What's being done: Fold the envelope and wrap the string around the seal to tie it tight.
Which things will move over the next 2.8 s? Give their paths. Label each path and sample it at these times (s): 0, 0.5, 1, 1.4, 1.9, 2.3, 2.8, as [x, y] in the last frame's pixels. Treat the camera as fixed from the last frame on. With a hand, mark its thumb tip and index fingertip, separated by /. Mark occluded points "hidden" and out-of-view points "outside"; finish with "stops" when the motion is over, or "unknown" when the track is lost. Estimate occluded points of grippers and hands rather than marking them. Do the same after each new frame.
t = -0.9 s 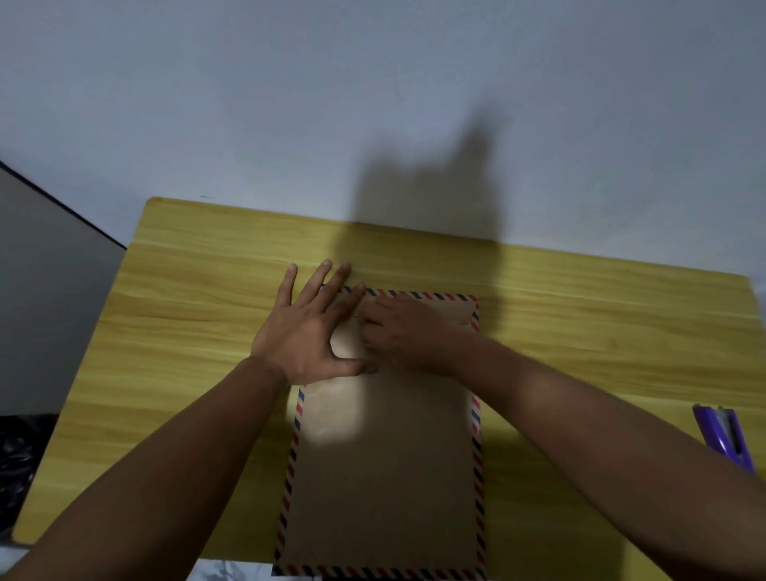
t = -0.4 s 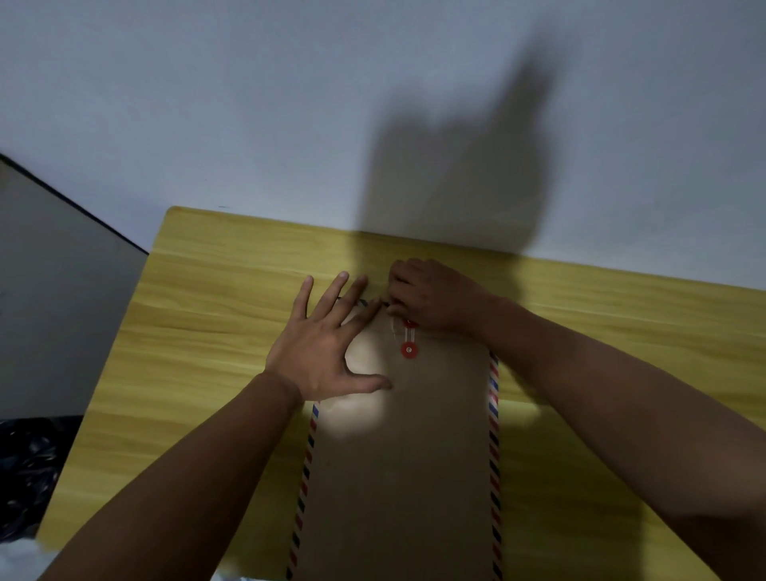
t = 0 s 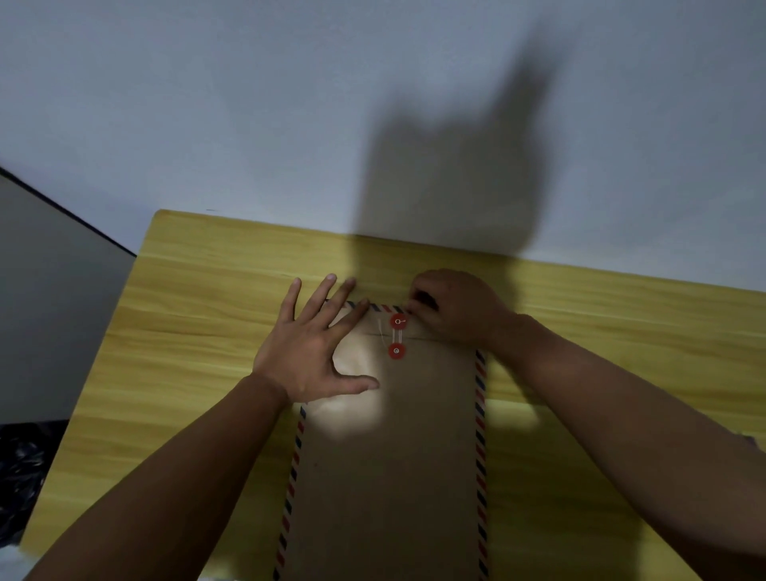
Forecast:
brown envelope with striped border: [389, 446] [393, 455] outside outside [501, 461] [485, 414] [479, 404]
left hand: [377, 381]/[363, 299] [375, 380]/[351, 303] outside/[525, 445] [502, 492]/[556, 458] [420, 388]/[411, 370] [432, 371]/[431, 356] [422, 375]/[398, 359]
right hand: [407, 304]/[420, 303] [475, 326]/[488, 349] [612, 428]/[720, 508] outside [602, 471]/[596, 448] [558, 436]/[568, 407] [550, 430]/[565, 396]

